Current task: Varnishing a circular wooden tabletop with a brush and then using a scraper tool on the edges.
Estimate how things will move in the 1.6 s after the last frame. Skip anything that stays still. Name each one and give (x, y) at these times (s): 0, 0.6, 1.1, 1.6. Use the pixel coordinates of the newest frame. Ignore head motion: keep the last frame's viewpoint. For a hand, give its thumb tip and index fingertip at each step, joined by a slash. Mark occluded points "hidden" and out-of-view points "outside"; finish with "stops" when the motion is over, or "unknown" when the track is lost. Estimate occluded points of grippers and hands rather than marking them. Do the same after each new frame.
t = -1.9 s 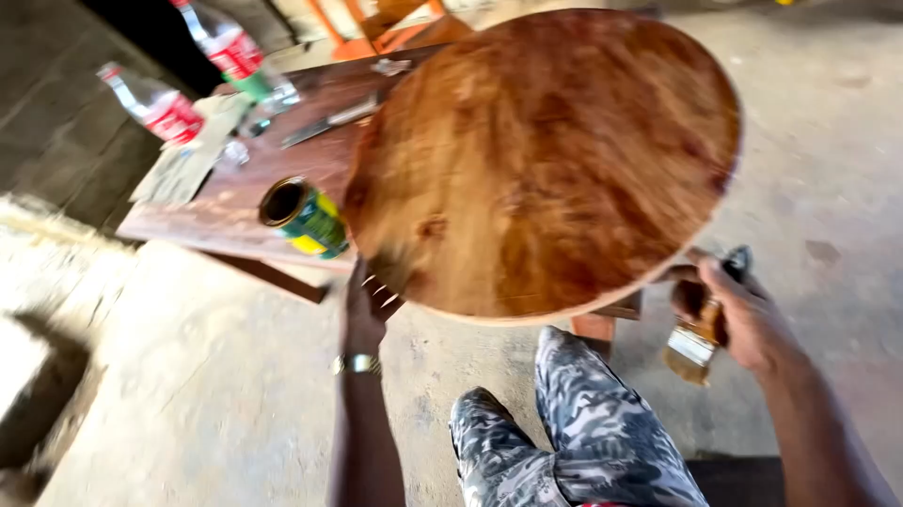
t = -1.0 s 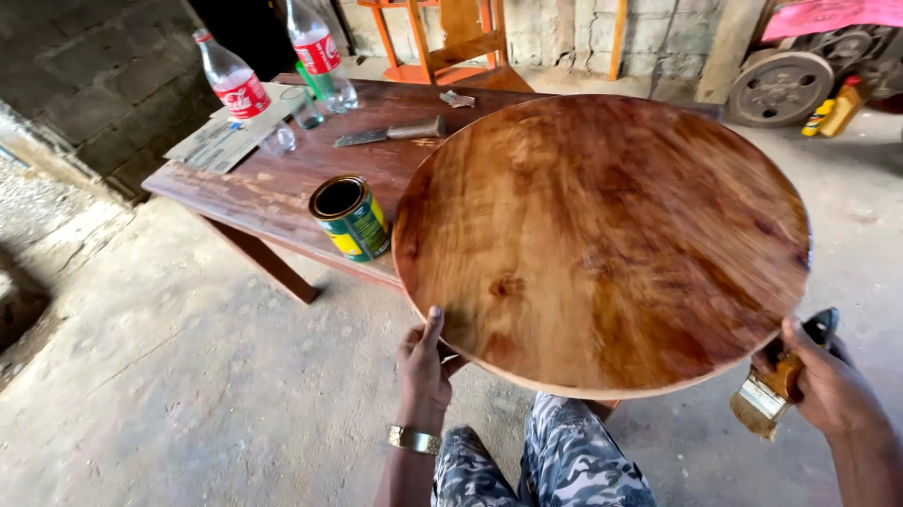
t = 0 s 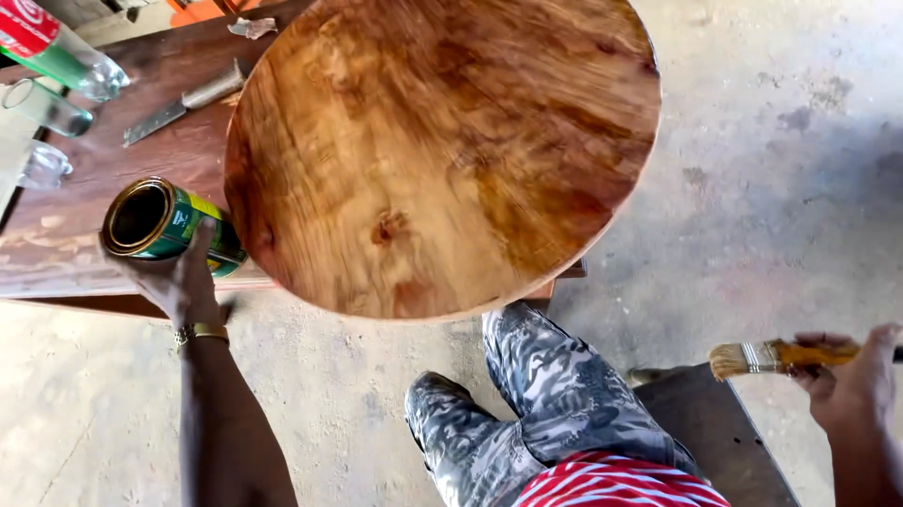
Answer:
green and yellow varnish can: (172, 228) (324, 317) (479, 408) (531, 423)
paintbrush with yellow and black handle: (804, 355) (753, 281) (671, 354) (545, 486)
right hand: outside/(814, 334) (788, 286)/(779, 276) (695, 358)/(686, 325) (549, 505)/(535, 483)

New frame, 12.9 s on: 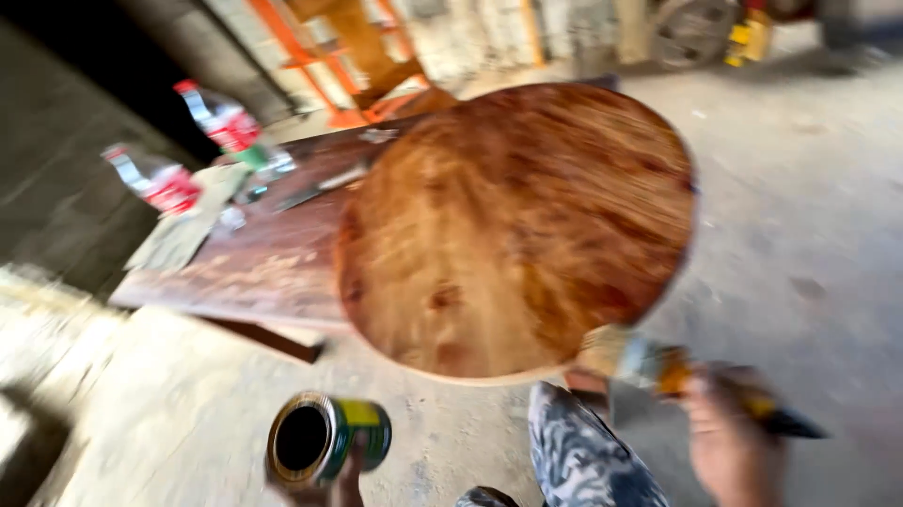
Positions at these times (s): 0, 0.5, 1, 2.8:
round wooden tabletop: (516, 231) (516, 231) (516, 231) (557, 273)
green and yellow varnish can: hidden (263, 318) (257, 283) (330, 272)
paintbrush with yellow and black handle: (684, 377) hidden hidden (804, 403)

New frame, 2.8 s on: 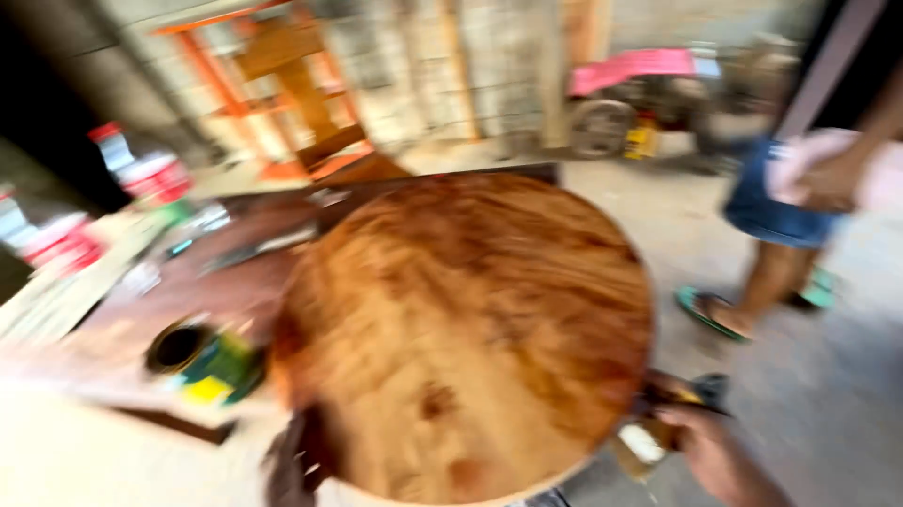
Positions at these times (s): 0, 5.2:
round wooden tabletop: (463, 338) (371, 322)
left hand: (288, 437)/(301, 438) (142, 433)/(17, 491)

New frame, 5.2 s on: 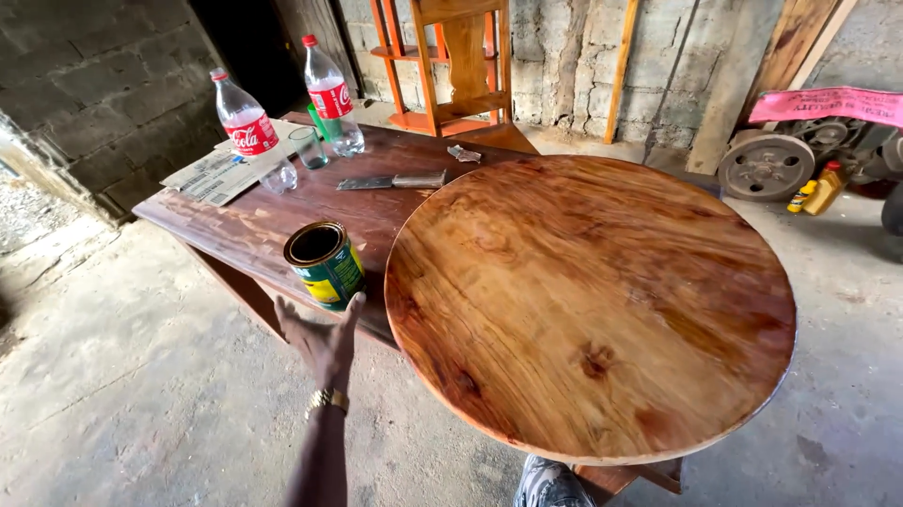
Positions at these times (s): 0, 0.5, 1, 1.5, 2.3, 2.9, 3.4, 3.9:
green and yellow varnish can: (326, 266) (326, 263) (325, 399) outside outside outside outside outside
paintbrush with yellow and black handle: hidden hidden (826, 491) outside outside outside outside (590, 501)
left hand: (357, 301)/(276, 301) (360, 267)/(288, 249) (369, 422)/(287, 383) outside outside outside outside outside

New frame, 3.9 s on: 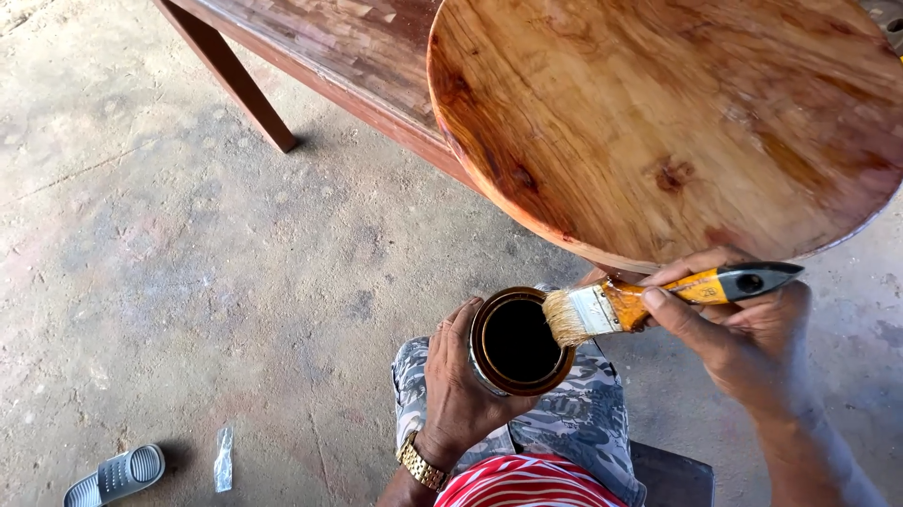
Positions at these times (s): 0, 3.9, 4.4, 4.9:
paintbrush with yellow and black handle: (652, 299) (695, 354) (699, 357) (768, 389)
right hand: (655, 296)/(663, 288) (688, 367)/(702, 358) (692, 375)/(706, 367) (759, 386)/(763, 371)

